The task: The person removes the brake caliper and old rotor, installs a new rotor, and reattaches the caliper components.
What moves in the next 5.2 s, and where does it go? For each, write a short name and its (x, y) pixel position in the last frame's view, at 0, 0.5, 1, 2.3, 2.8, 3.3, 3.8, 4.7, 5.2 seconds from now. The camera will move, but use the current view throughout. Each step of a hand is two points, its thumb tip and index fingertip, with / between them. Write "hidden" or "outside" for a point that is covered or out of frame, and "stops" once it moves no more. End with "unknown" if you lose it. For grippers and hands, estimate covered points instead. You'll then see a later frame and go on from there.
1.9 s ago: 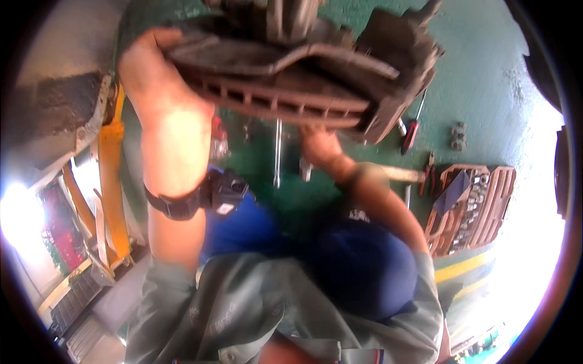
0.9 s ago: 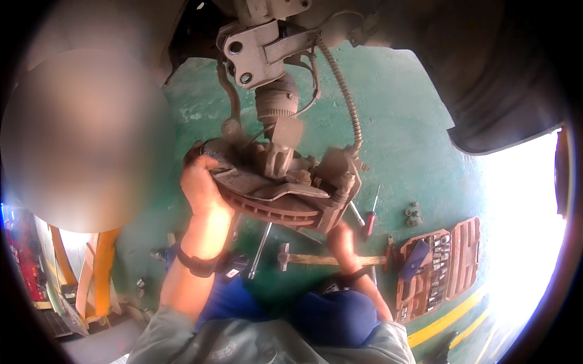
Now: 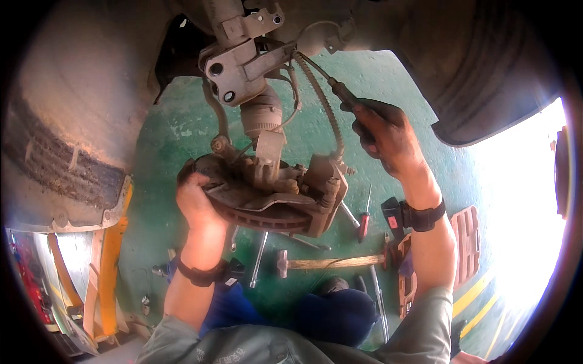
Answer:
rusty brake rotor, caliper and knuckle assembly: (266, 193) (266, 194) (266, 194) (267, 192) (266, 192) (266, 195) (268, 193) (264, 199) (252, 205)
dark-handled flat screwdriver: (343, 93) (344, 91) (344, 92) (347, 90) (334, 93) (337, 85) (331, 89) (368, 169) (365, 193)
left hand: (204, 174)/(205, 151) (202, 175)/(208, 161) (201, 175)/(206, 161) (204, 172)/(205, 155) (201, 176)/(206, 159) (202, 176)/(204, 158) (206, 175)/(212, 153) (199, 174)/(204, 164) (180, 175)/(189, 168)
right hand: (359, 107)/(354, 122) (362, 103)/(349, 110) (361, 104)/(351, 114) (355, 96)/(362, 121) (343, 98)/(343, 126) (350, 102)/(363, 108) (335, 94)/(335, 124) (366, 178)/(374, 179) (371, 196)/(375, 196)

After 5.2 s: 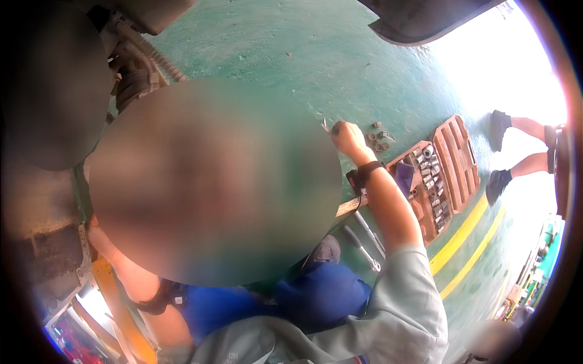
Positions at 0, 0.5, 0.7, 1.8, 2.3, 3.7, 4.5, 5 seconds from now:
rusty brake rotor, caliper and knuckle assembly: (180, 205) (178, 211) (179, 219) (181, 174) (173, 205) (179, 189) (175, 179) (162, 172)
dark-handled flat screwdriver: (328, 128) (334, 142) (334, 142) hidden hidden hidden hidden hidden
ribbed brake hose: (157, 55) (157, 55) (157, 55) (157, 55) (157, 55) (157, 55) (196, 61) (203, 50)
left hand: (105, 207)/(112, 195) (102, 235)/(103, 224) (117, 251)/(107, 237) (124, 184)/(124, 178) (126, 167)/(117, 179) (123, 195)/(116, 181) (120, 195)/(111, 177) (113, 185)/(105, 168)
right hand: (333, 131)/(338, 130) (371, 71)/(379, 61) (368, 62)/(375, 51) (218, 194)/(216, 196) (175, 242)/(172, 238) (345, 116)/(349, 123) (167, 15)/(171, 12) (165, 3)/(170, 5)

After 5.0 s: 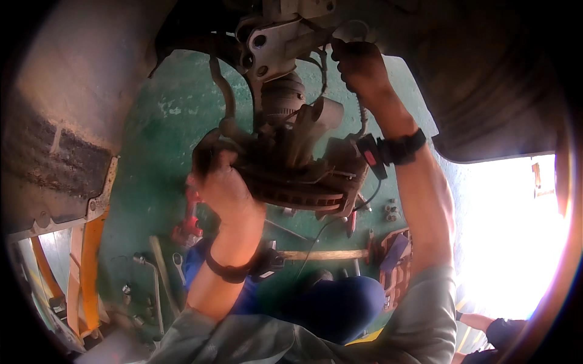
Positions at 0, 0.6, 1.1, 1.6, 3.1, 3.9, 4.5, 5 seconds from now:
rusty brake rotor, caliper and knuckle assembly: (293, 171) (308, 167) (298, 175) (289, 174) (284, 175) (286, 177) (288, 175) (283, 173)
ribbed brake hose: (363, 111) (365, 103) (365, 103) (359, 95) (352, 87) (360, 90) (359, 91) (346, 85)
left hand: (230, 153)/(223, 132) (251, 149)/(240, 135) (227, 157)/(226, 146) (222, 155)/(226, 144) (222, 165)/(219, 147) (219, 164)/(216, 148) (218, 164)/(217, 151) (233, 158)/(227, 146)
right hand: (337, 45)/(333, 46) (338, 55)/(338, 46) (336, 48)/(330, 31) (349, 26)/(348, 32) (327, 29)/(329, 21) (349, 36)/(348, 28) (320, 24)/(320, 21) (306, 19)/(305, 23)

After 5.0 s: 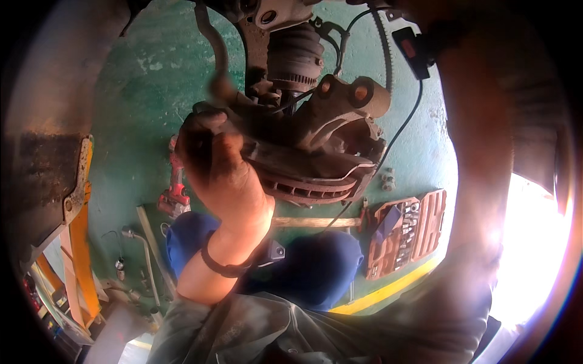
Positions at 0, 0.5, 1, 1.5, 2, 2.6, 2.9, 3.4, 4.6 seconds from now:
rusty brake rotor, caliper and knuckle assembly: (299, 153) (328, 170) (318, 175) (322, 183) (292, 185) (277, 181) (281, 183) (267, 185) (273, 191)
ribbed brake hose: (385, 50) (411, 74) (400, 78) (418, 120) (398, 135) (402, 144) (405, 153) stops
thin sensor cable with metal bracket: (343, 45) (343, 45) (343, 45) (363, 68) (351, 81) (351, 96) (351, 86) stops
left hand: (233, 129)/(226, 115) (245, 131)/(233, 108) (242, 133)/(234, 113) (242, 126)/(231, 112) (209, 137)/(203, 116) (209, 131)/(206, 111) (202, 135)/(199, 112) (187, 142)/(184, 116) (167, 113)/(174, 97)
right hand: outside outside (360, 19)/(357, 13) (363, 25)/(359, 16) (347, 33)/(351, 35) (357, 27)/(365, 16) (414, 98)/(406, 92) (367, 133)/(350, 153) (389, 105)/(363, 113)

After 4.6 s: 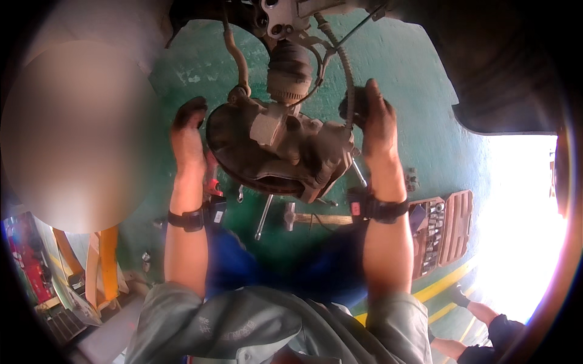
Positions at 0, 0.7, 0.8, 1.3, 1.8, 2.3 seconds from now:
thin sensor cable with metal bracket: (323, 62) (325, 50) (321, 50) (280, 62) (310, 55) (312, 54)
left hand: (197, 109)/(202, 99) (258, 111)/(266, 97) (240, 103)/(254, 87) (241, 96)/(257, 85) (230, 80)/(239, 76) (250, 100)/(256, 93)
right hand: (366, 82)/(349, 95) (347, 64)/(341, 40) (343, 64)/(336, 38) (380, 83)/(368, 70) (323, 44)/(322, 49) (328, 41)/(329, 49)

